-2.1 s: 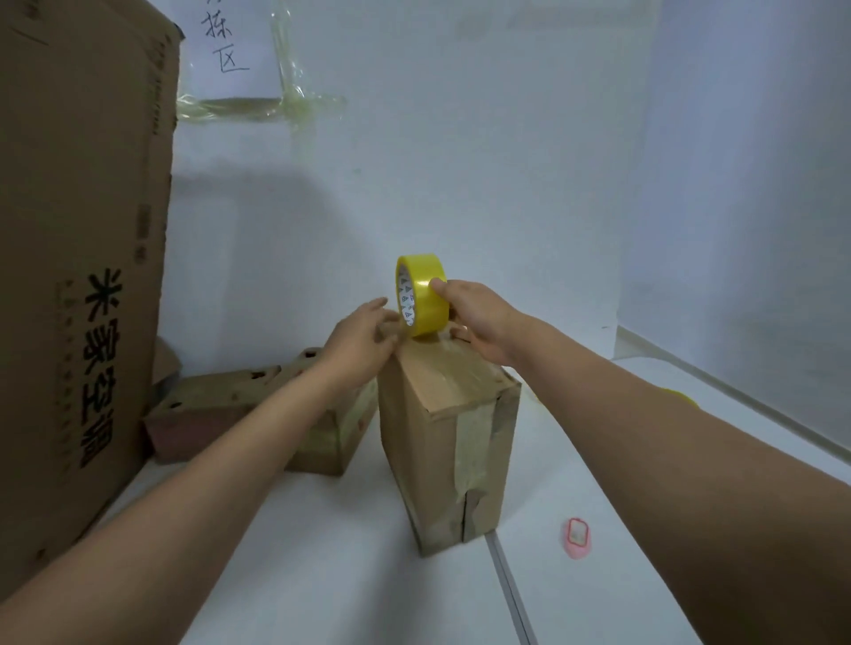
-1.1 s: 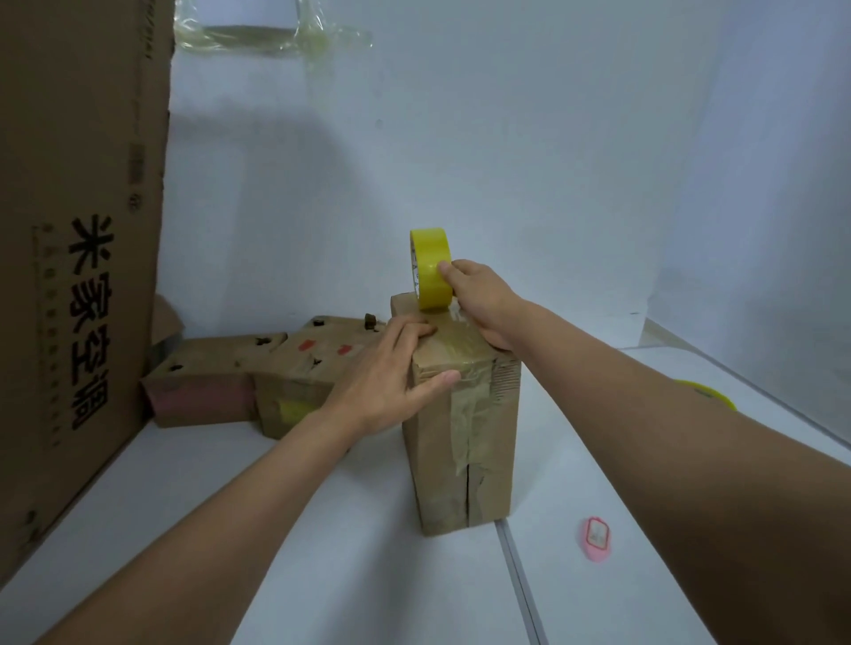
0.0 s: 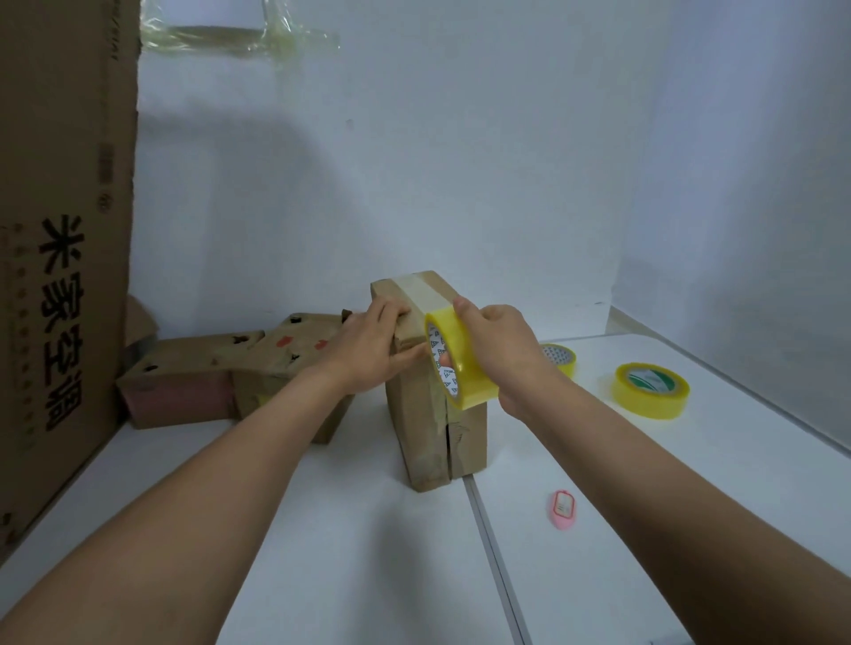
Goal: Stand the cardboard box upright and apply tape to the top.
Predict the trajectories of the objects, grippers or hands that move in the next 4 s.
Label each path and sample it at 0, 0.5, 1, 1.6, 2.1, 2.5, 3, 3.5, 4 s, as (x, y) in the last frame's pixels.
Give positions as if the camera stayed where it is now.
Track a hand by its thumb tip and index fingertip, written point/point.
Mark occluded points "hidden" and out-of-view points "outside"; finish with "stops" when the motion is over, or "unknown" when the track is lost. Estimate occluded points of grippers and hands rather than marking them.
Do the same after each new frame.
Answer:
cardboard box with white label: (428, 383) (429, 376) (431, 377) (431, 376) (428, 376) (435, 376) (458, 392) (416, 373) (405, 369)
yellow tape roll with patterned core: (460, 358) (462, 399) (486, 407) (481, 409) (477, 405) (475, 388) (469, 320) (416, 271) (391, 267)
left hand: (427, 344)/(405, 312) (431, 342)/(403, 307) (418, 296)/(417, 288) (479, 327)/(477, 315) (431, 351)/(435, 310) (419, 330)/(434, 306) (412, 273)/(422, 268) (359, 260)/(370, 253) (401, 380)/(382, 325)
right hand: (456, 292)/(458, 332) (464, 345)/(463, 378) (471, 336)/(479, 378) (463, 347)/(457, 387) (475, 345)/(458, 387) (468, 336)/(457, 371) (473, 263)/(454, 302) (427, 254)/(422, 259) (397, 250)/(389, 276)

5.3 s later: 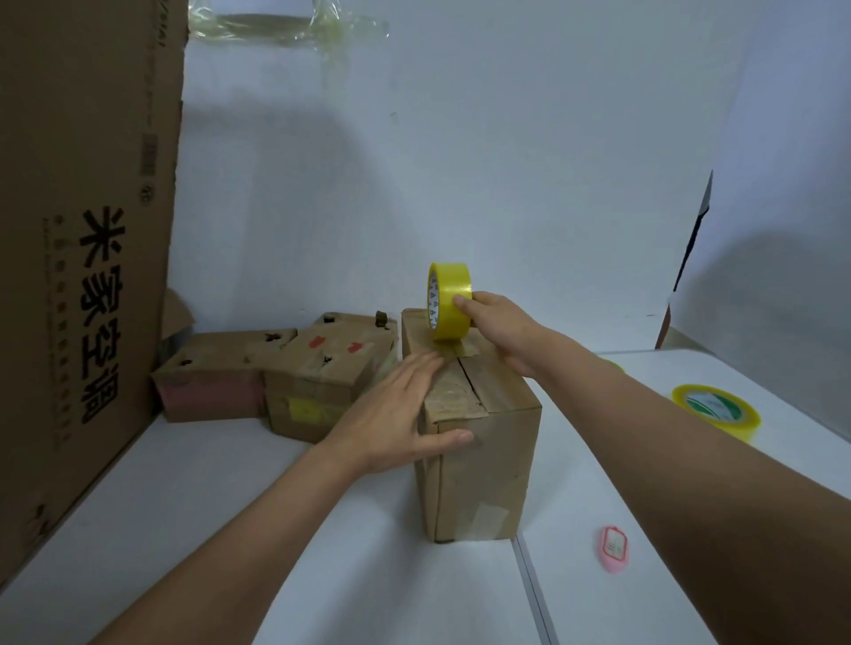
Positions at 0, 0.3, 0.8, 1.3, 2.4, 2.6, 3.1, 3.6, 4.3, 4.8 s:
cardboard box with white label: (471, 426) (473, 421) (471, 412) (476, 399) (478, 397) (479, 398) (481, 397) (474, 396) stops
yellow tape roll with patterned core: (449, 301) (463, 315) (490, 347) (537, 405) (543, 428) (540, 432) (537, 442) (529, 455) stops
left hand: (469, 431)/(442, 354) (470, 423)/(446, 353) (472, 405)/(442, 341) (492, 401)/(454, 328) (499, 399)/(446, 323) (496, 397)/(444, 323) (498, 397)/(445, 326) (480, 327)/(459, 303) (506, 374)/(490, 342) (517, 380)/(501, 345)
right hand: (455, 296)/(451, 305) (471, 283)/(465, 308) (470, 279)/(479, 310) (516, 342)/(515, 369) (531, 371)/(525, 396) (530, 379)/(523, 393) (524, 392)/(528, 425) (518, 400)/(511, 423) (520, 402)/(517, 424) (514, 384)/(514, 418)

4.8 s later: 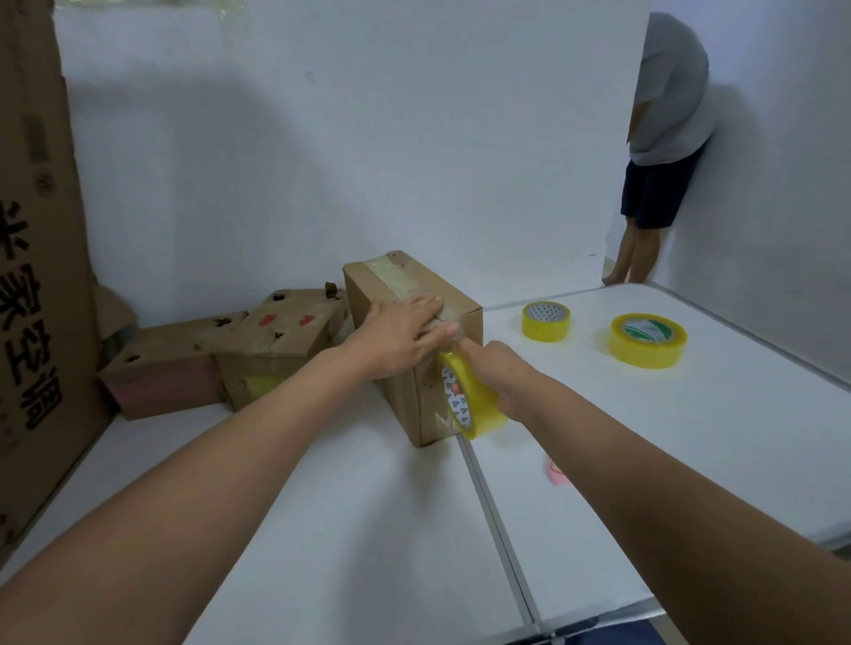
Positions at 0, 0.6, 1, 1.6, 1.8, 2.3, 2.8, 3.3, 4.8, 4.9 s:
cardboard box with white label: (415, 348) (414, 349) (423, 346) (398, 375) (394, 376) (404, 364) (405, 355) (405, 343) stops
yellow tape roll with patterned core: (472, 394) (466, 364) (425, 229) (375, 221) (367, 225) (376, 227) (401, 293) (423, 352) (426, 381) (426, 381)
left hand: (453, 326)/(440, 297) (416, 316)/(419, 291) (366, 220)/(380, 233) (394, 309)/(397, 301) (387, 368)/(391, 299) (397, 338)/(371, 280) (399, 319)/(380, 285) (404, 311)/(375, 269) (423, 286)/(425, 264) (420, 285)/(424, 264)
right hand: (451, 331)/(454, 362) (454, 306)/(456, 339) (421, 176)/(398, 205) (391, 204)/(371, 237) (375, 205)/(374, 230) (384, 200)/(378, 231) (387, 233)/(389, 261) (417, 299)/(405, 328) (548, 453)/(558, 434) (547, 468)/(544, 446)

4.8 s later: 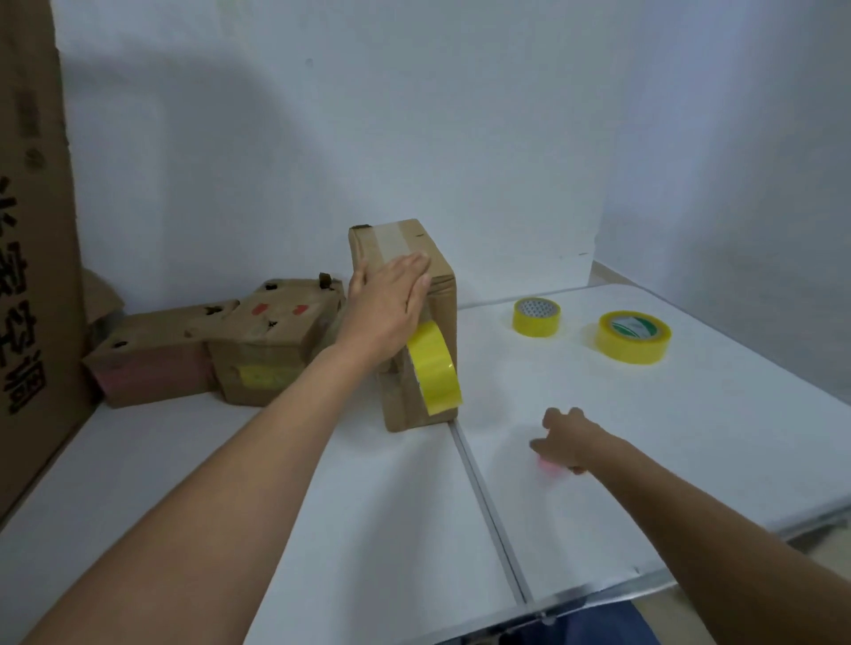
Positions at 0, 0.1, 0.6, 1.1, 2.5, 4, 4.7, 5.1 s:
yellow tape roll with patterned core: (432, 368) (432, 368) (432, 368) (432, 368) (418, 388) (415, 393) stops
small pink box cutter: (551, 463) (544, 453) (492, 370) (489, 329) (416, 238) (410, 307) (412, 242) (416, 256)
left hand: (423, 275)/(424, 254) (420, 274)/(423, 254) (413, 271)/(421, 253) (413, 268)/(423, 251) (425, 345)/(432, 357) (418, 348)/(417, 348) stops
right hand: (540, 442)/(549, 424) (539, 456)/(535, 436) (486, 363)/(475, 364) (487, 317)/(466, 329) (399, 289)/(407, 268) (404, 305)/(413, 312) (416, 246)/(418, 248) (402, 278)/(404, 270)

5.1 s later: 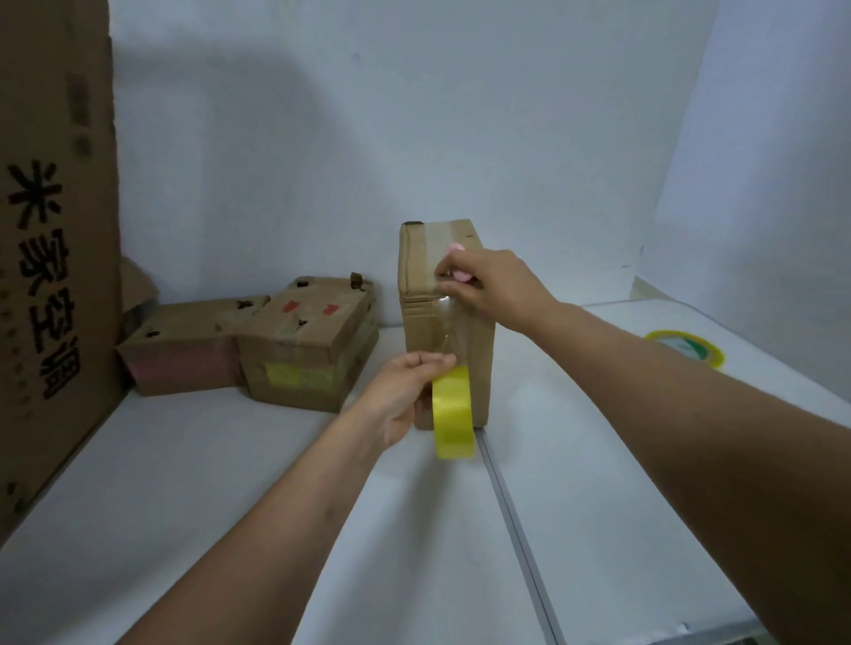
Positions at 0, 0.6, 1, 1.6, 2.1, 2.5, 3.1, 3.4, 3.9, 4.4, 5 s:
cardboard box with white label: (447, 323) (445, 320) (451, 317) (453, 312) (453, 312) (453, 312) (453, 312) (453, 310) (456, 306) (458, 305) (449, 295)
yellow tape roll with patterned core: (452, 412) (433, 421) (428, 446) (467, 445) (592, 447) (584, 449) (579, 443) stops
small pink box cutter: (460, 263) (460, 266) (473, 252) (492, 406) (582, 397) (567, 401) (527, 234) (476, 241) (482, 250) (486, 255) (508, 291)
left hand: (455, 360)/(454, 362) (403, 408)/(411, 404) (401, 425)/(403, 421) (429, 452)/(443, 449) (534, 456)/(544, 463) (526, 456)/(523, 443) (454, 337)/(471, 330) (460, 283)/(476, 287) (437, 283)/(451, 295) (443, 254)/(452, 246) (463, 312)/(414, 249)
right hand: (441, 285)/(444, 277) (448, 317)/(445, 270) (446, 294)/(452, 255) (461, 405)/(474, 410) (557, 399)/(568, 406) (552, 400)/(558, 410) (515, 247)/(508, 239) (465, 247)/(456, 239) (469, 253)/(462, 247) (471, 263)/(466, 252) (530, 289)/(518, 296)

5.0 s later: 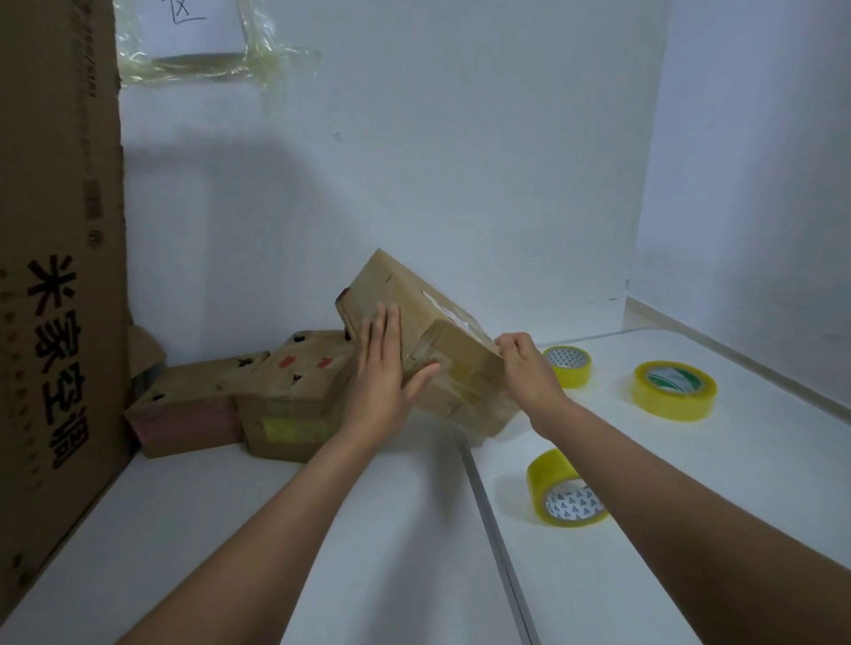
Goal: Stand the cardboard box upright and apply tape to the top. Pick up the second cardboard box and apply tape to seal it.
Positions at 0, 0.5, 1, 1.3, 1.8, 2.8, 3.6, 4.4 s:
cardboard box with white label: (428, 346) (465, 382) (485, 369) stops
small pink box cutter: (486, 337) (506, 359) (488, 383) (476, 400) (455, 431) (418, 471) (418, 459) (416, 455)
worn cardboard box with red marks: (296, 396) (296, 396) (296, 396) (305, 393) (330, 457) (400, 494) (402, 482) (406, 479)
left hand: (439, 363)/(391, 306) (437, 423)/(414, 399) (408, 391)/(407, 381) (338, 394)/(312, 361) (313, 472)/(324, 419) (355, 480)/(388, 443) (379, 489)/(373, 492) (377, 481)/(371, 496)
right hand: (504, 336)/(495, 342) (502, 363)/(493, 352) (475, 348)/(463, 354) (444, 364)/(434, 372) (443, 427)/(430, 427) (398, 493)/(393, 482) (391, 489)/(391, 466) (389, 486)/(389, 463)

